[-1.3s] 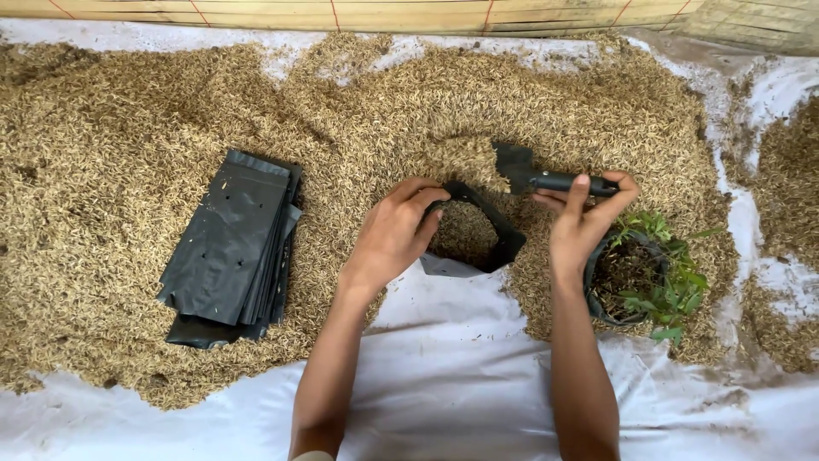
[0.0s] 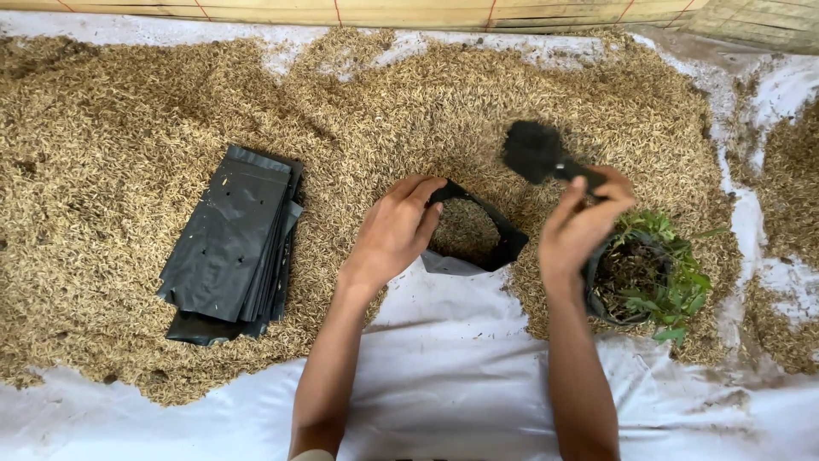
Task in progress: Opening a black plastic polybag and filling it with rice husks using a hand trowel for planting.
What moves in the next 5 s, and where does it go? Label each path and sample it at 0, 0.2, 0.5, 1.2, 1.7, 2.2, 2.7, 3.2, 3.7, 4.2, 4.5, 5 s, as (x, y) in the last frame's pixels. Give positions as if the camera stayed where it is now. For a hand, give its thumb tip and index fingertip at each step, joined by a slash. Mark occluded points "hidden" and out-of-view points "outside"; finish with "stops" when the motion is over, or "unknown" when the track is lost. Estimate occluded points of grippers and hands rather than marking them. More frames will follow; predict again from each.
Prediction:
black hand trowel: (561, 166) (541, 172) (535, 173) (558, 176) (556, 198) (552, 208) (556, 211) (523, 211) (500, 210) (529, 232) (535, 222) (541, 220)
left hand: (434, 209)/(441, 184) (433, 209)/(440, 184) (433, 211)/(441, 185) (428, 207)/(442, 193) (417, 209)/(431, 194) (422, 207)/(431, 182) (429, 204)/(437, 189) (428, 204)/(447, 194) (429, 203)/(448, 189) (434, 207)/(448, 187) stops
right hand: (589, 173)/(599, 181) (582, 176)/(598, 189) (577, 179)/(592, 187) (602, 182)/(635, 176) (596, 184)/(652, 183) (579, 191)/(657, 191) (577, 199)/(640, 184) (543, 218)/(593, 220) (514, 220)/(546, 207) (542, 219)/(575, 209) (554, 205)/(584, 197) (559, 214)/(593, 212)

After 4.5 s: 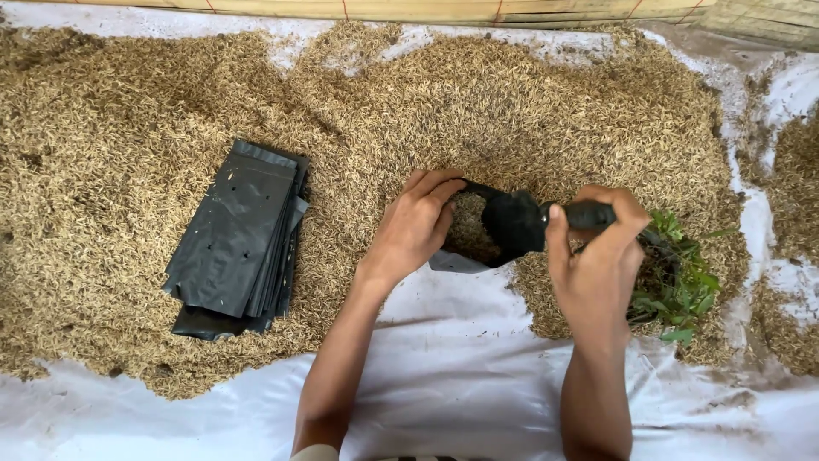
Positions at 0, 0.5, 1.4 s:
black hand trowel: (545, 219) (552, 217) (529, 204)
right hand: (565, 202)/(597, 195) (571, 211)/(606, 210) (546, 207)/(594, 206)

